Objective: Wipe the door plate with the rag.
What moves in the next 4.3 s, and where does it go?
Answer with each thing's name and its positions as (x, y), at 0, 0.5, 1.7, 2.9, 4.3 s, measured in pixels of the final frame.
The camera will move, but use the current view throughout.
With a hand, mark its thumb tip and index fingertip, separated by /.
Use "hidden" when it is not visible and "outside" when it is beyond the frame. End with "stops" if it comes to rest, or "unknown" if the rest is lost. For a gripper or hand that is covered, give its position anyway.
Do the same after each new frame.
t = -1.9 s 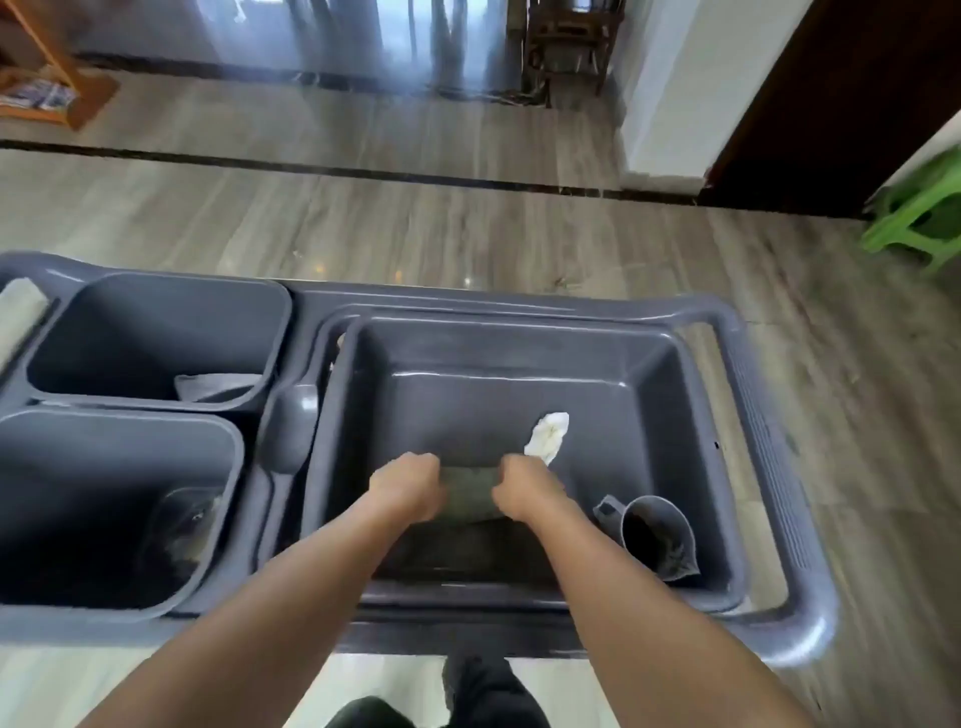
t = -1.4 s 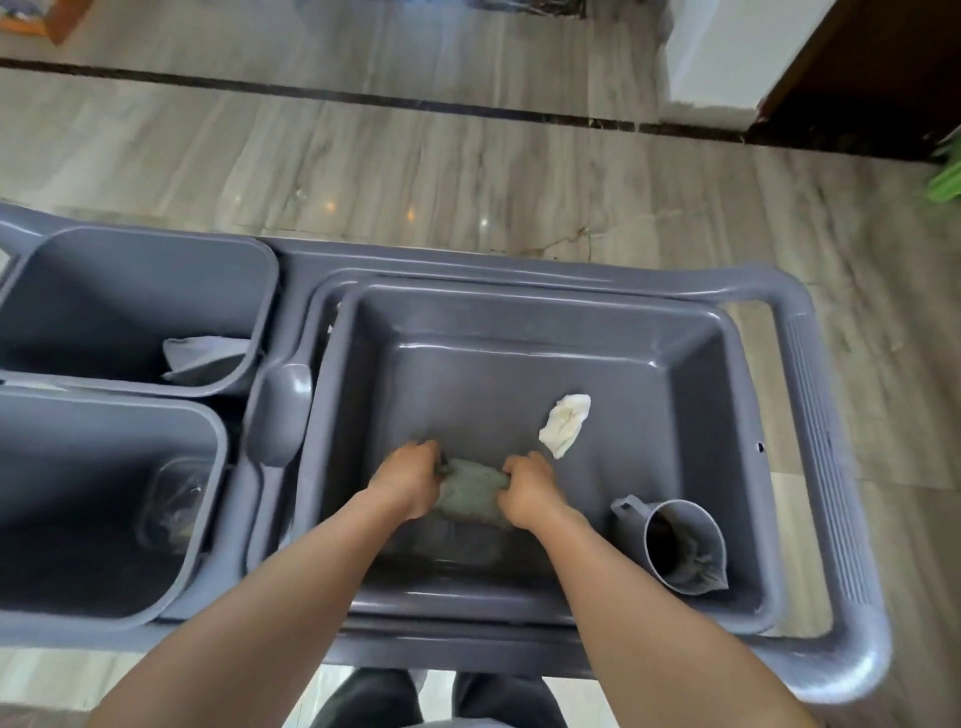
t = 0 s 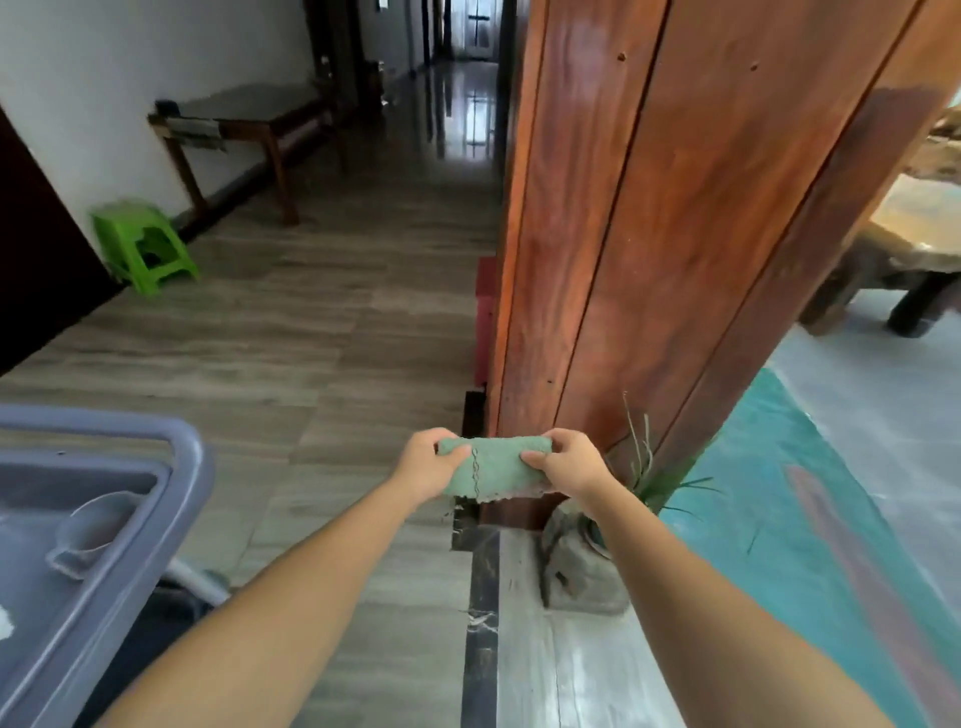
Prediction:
green rag: (495, 467) (687, 494) outside outside outside
left hand: (466, 446)/(464, 453) (665, 461)/(661, 469) outside outside outside
right hand: (522, 451)/(528, 453) (720, 495)/(732, 500) outside outside outside

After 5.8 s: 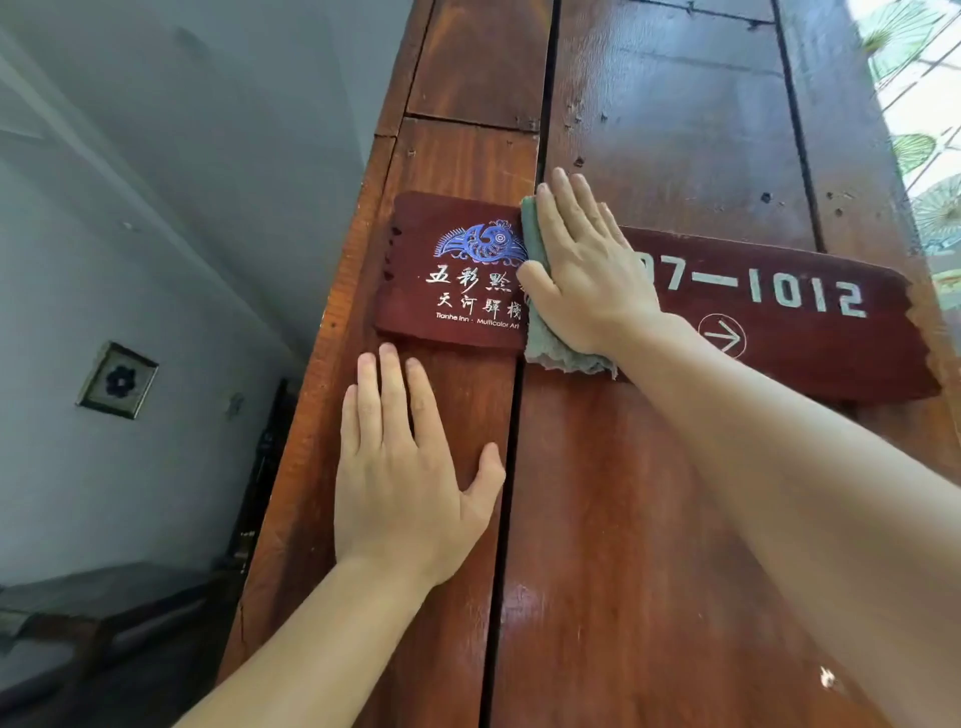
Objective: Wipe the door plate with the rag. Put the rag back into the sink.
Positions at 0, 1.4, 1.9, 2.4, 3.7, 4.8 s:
green rag: (559, 293) (457, 313) (584, 399) (662, 634) hidden hidden
left hand: (487, 444)/(409, 365) (506, 472)/(426, 384) (502, 458)/(418, 373) (630, 577)/(639, 604) unknown
right hand: (530, 260)/(549, 187) (396, 290)/(391, 206) (562, 353)/(632, 294) (623, 583)/(595, 498) unknown

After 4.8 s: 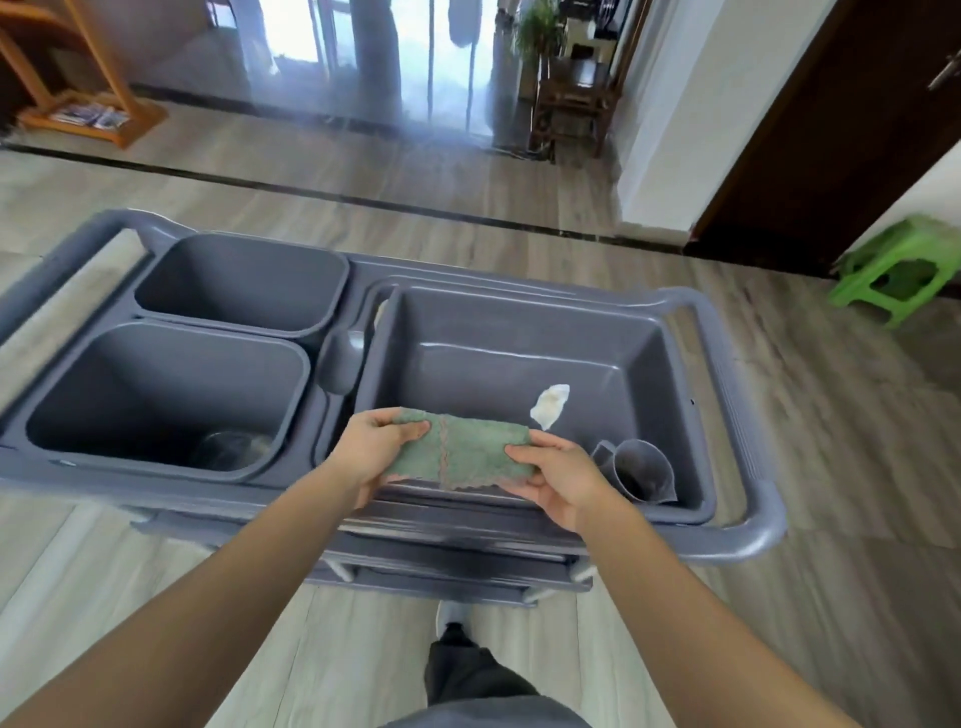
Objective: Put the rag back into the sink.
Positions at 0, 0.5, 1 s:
green rag: (459, 449) (473, 406) (466, 408)
left hand: (428, 432)/(434, 429) (443, 385)/(446, 383) (431, 348)/(457, 380)
right hand: (503, 458)/(501, 441) (501, 409)/(504, 400) (494, 395)/(487, 408)

